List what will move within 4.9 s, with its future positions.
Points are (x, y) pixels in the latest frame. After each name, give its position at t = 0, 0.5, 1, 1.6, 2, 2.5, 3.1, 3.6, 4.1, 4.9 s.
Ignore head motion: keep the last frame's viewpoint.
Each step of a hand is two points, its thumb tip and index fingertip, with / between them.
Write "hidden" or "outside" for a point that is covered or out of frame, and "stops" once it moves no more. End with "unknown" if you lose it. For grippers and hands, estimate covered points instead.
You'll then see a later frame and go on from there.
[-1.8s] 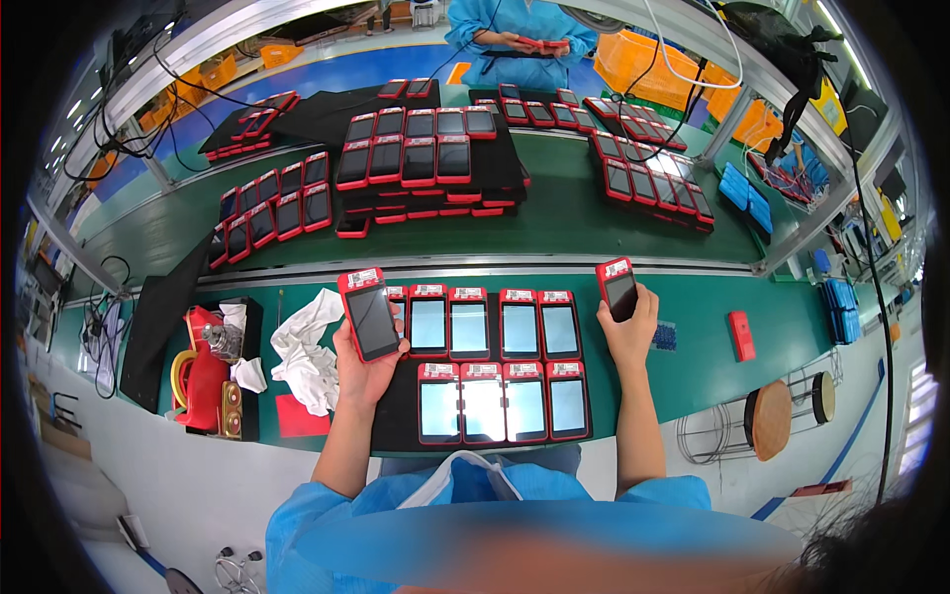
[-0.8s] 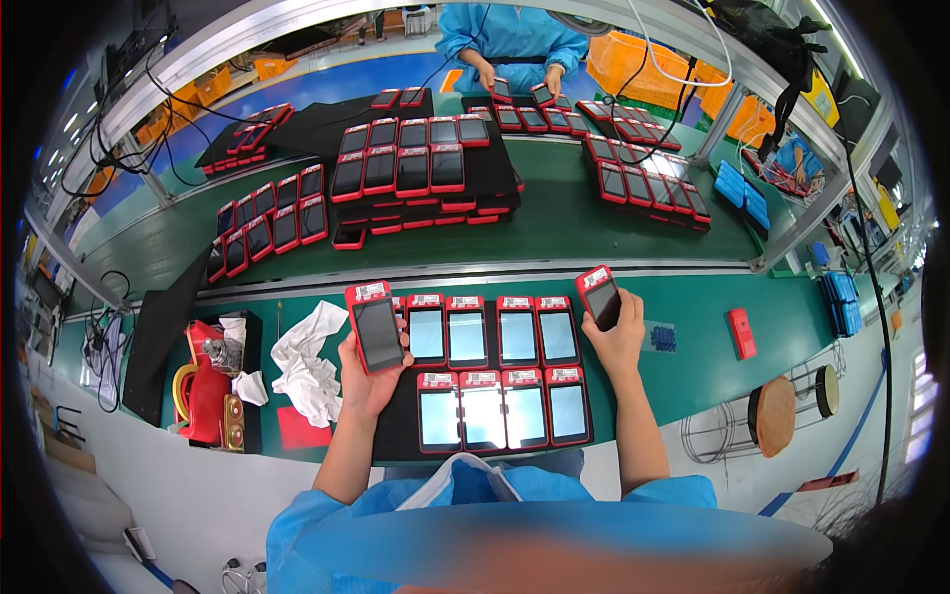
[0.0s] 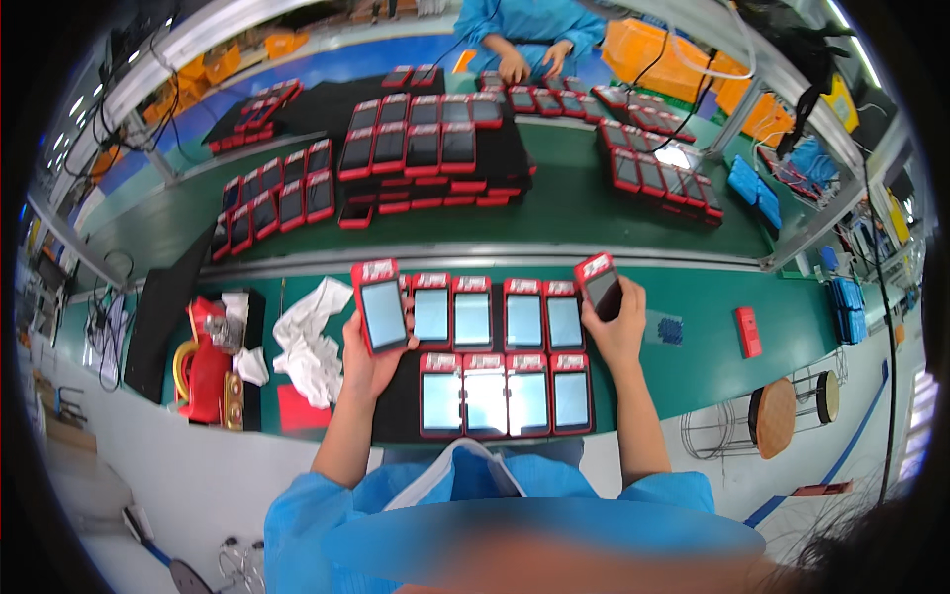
red handheld terminal: (382, 307) (389, 396) (389, 398) (389, 398) (425, 374) (599, 212) (605, 170) (631, 161) stops
red handheld terminal: (600, 287) (617, 288) (640, 367) (644, 367) (644, 367) (644, 367) (644, 367) (644, 367) (632, 314) (499, 116)
black tray of red terminals: (484, 356) (484, 356) (484, 356) (481, 358) (529, 329) (655, 205) (652, 168) (663, 159) stops
left hand: (352, 308)/(394, 292) (362, 392)/(372, 373) (358, 386)/(350, 360) (362, 357)/(368, 344) (400, 315)/(407, 303) (582, 179)/(580, 176) (597, 141)/(594, 141) (511, 347)/(522, 338) (322, 281)/(333, 264) (354, 133)/(364, 140)
right hand: (589, 304)/(620, 276) (591, 303)/(633, 280) (631, 361)/(642, 351) (590, 361)/(580, 361) (642, 328)/(629, 334) (730, 212)/(723, 223) (713, 177)/(714, 187) (696, 312)/(695, 308) (608, 327)/(629, 306) (496, 126)/(508, 130)

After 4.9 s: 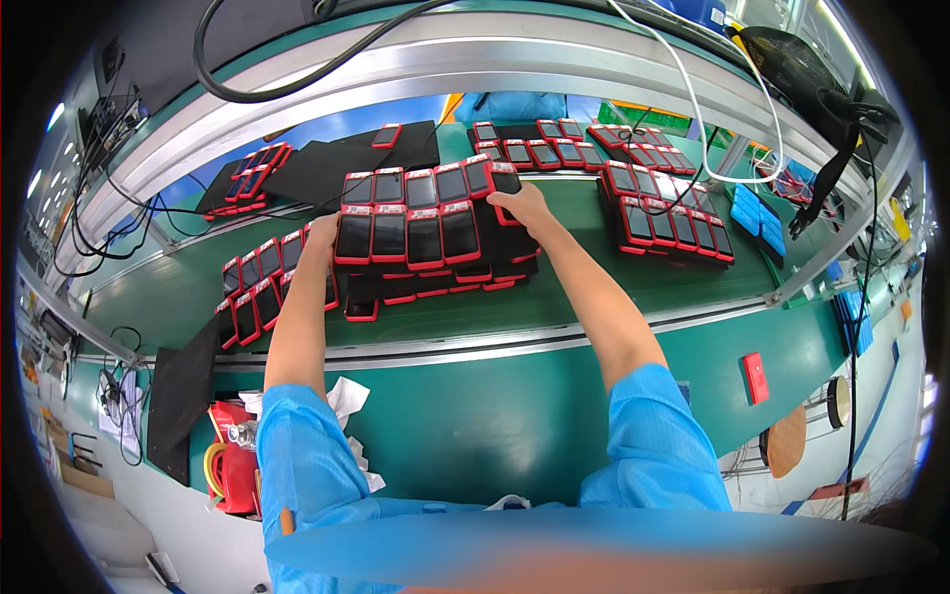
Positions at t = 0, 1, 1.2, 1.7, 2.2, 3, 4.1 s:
red handheld terminal: (505, 189) (620, 405) (614, 404) (611, 386) (613, 400) (627, 393) (629, 388)
black tray of red terminals: (426, 215) (512, 426) stops
red handheld terminal: (356, 190) (425, 390) (425, 390) (420, 380) (417, 381) (397, 374) (401, 375)
red handheld terminal: (389, 187) (467, 386) stops
red handheld terminal: (478, 175) (580, 375) stops
left hand: (358, 206)/(368, 212) (386, 418)/(383, 398) (427, 411)/(398, 378) (434, 404)/(397, 375) (430, 401)/(396, 382) (413, 392)/(381, 378) (415, 395)/(382, 378)
right hand: (502, 199)/(514, 199) (598, 417)/(629, 385) (595, 414)/(629, 376) (591, 398)/(630, 367) (595, 408)/(632, 384) (609, 402)/(644, 382) (614, 396)/(649, 376)

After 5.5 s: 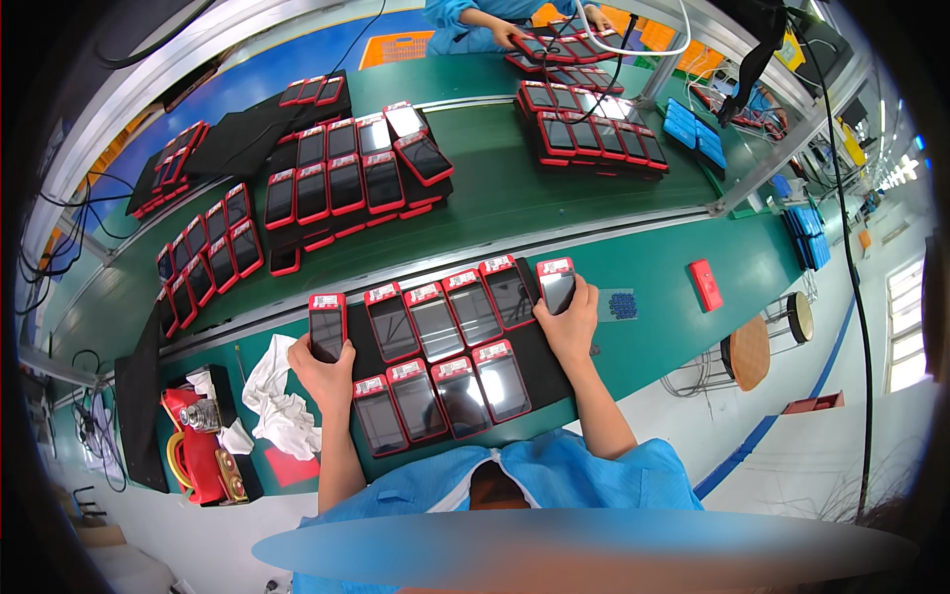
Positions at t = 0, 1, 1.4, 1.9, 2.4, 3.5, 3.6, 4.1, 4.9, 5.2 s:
red handheld terminal: (557, 287) (556, 287) (549, 287) (525, 232) (531, 237) stops
red handheld terminal: (327, 328) (324, 327) (326, 327) (315, 300) (313, 299) (319, 300) (319, 302) (326, 300) (259, 296) (225, 276)
left hand: (345, 345)/(310, 335) (342, 344)/(308, 336) (344, 344)/(310, 335) (335, 316)/(297, 308) (331, 316)/(297, 306) (334, 320)/(299, 310) (336, 320)/(301, 309) (342, 320)/(308, 309) (275, 305)/(245, 310) (245, 287)/(211, 295)
right hand: (542, 300)/(575, 274) (543, 300)/(576, 275) (536, 303)/(570, 275) (515, 251)/(549, 217) stops

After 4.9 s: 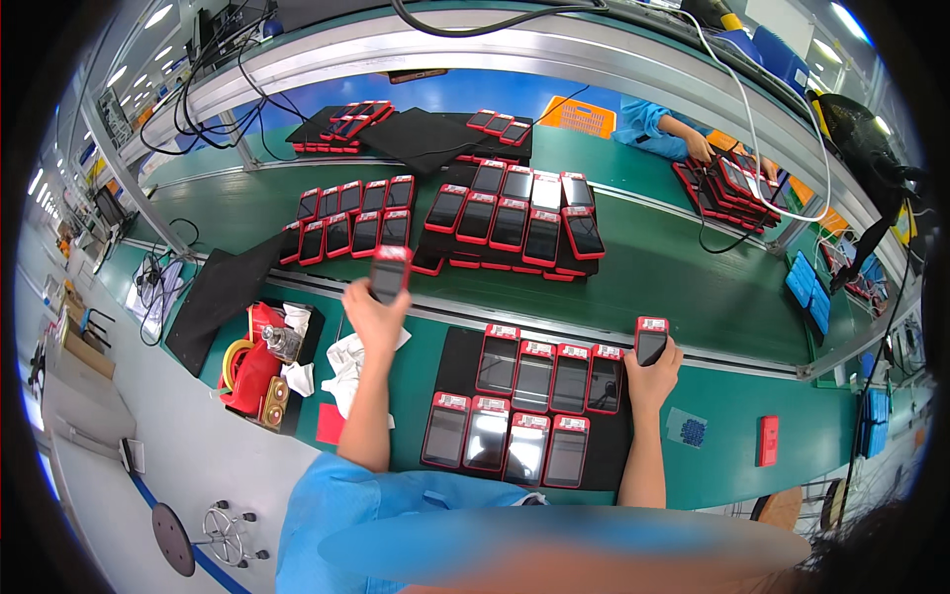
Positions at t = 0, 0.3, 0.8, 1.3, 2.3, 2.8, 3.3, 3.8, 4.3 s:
red handheld terminal: (650, 342) (650, 338) (647, 342) (650, 358) (646, 361) (646, 360) (641, 369) (649, 390) (649, 390)
red handheld terminal: (389, 276) (368, 242) (431, 313) (433, 320) (439, 323) (442, 327) (451, 337) stops
left hand: (399, 291)/(370, 280) (382, 262)/(347, 251) (437, 334)/(410, 315) (441, 341)/(414, 321) (445, 344)/(418, 323) (449, 348)/(423, 327) (457, 359)/(431, 335) (502, 397)/(483, 337) (499, 391)/(490, 325)
right hand: (632, 352)/(667, 334) (630, 348)/(667, 330) (626, 350)/(665, 336) (631, 366)/(669, 353) (627, 369)/(664, 355) (624, 371)/(661, 355) (622, 379)/(656, 365) (595, 405)/(631, 372) (589, 409)/(616, 364)

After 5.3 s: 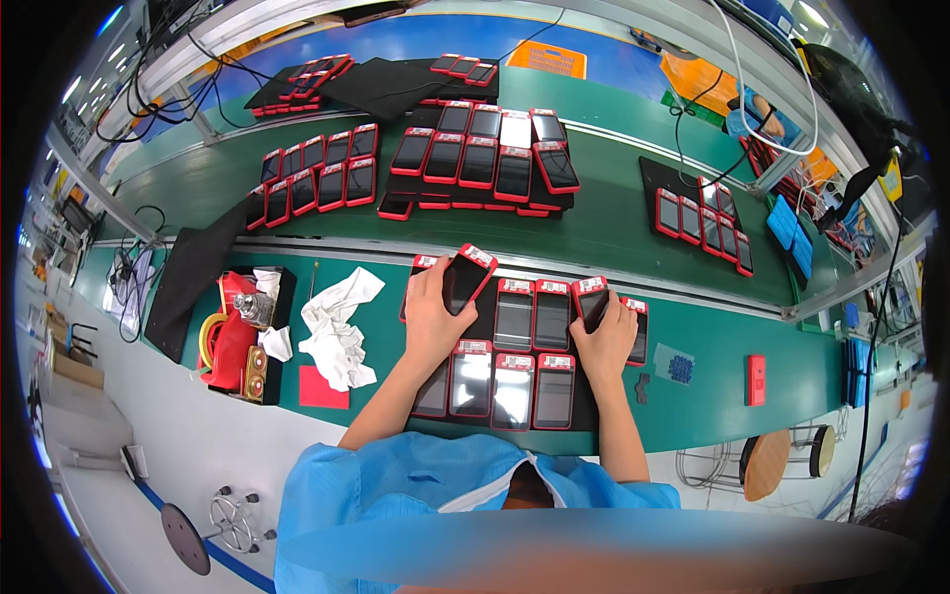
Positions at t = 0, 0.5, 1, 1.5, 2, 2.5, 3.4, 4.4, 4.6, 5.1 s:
left hand: (468, 305)/(445, 257) (459, 306)/(434, 260) (462, 309)/(439, 261) (470, 317)/(454, 267) (464, 318)/(450, 271) (463, 320)/(450, 273) (465, 318)/(451, 274) (476, 314)/(458, 267) (477, 317)/(459, 269) (471, 308)/(450, 262)

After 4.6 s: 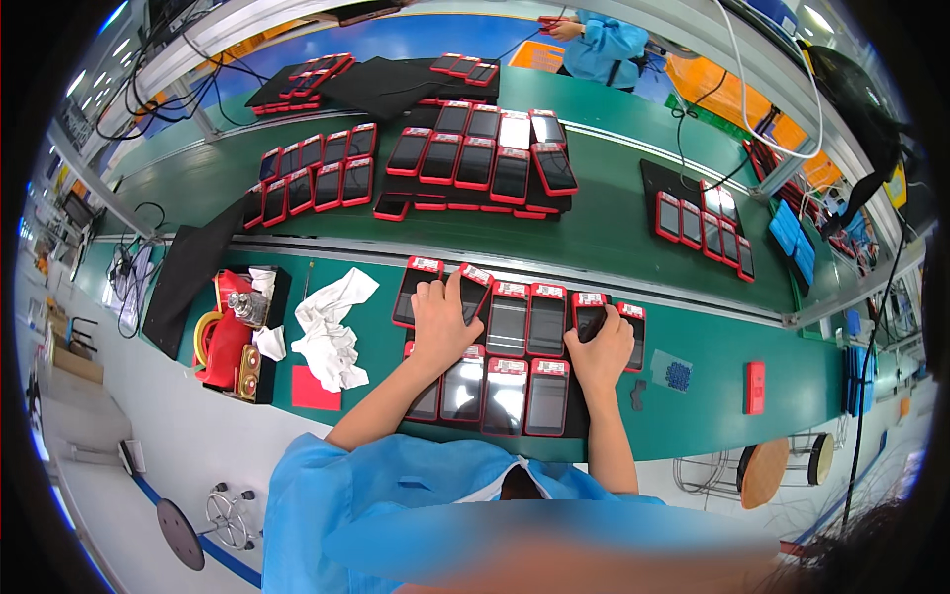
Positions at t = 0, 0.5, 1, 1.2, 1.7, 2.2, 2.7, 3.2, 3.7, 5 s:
red handheld terminal: (469, 296) (464, 287) (309, 204) (311, 202) (442, 272) (467, 296) stops
left hand: (474, 320)/(456, 271) (468, 311)/(447, 263) (327, 208)/(294, 198) (328, 210)/(295, 197) (448, 295)/(426, 253) (471, 320)/(454, 279) stops

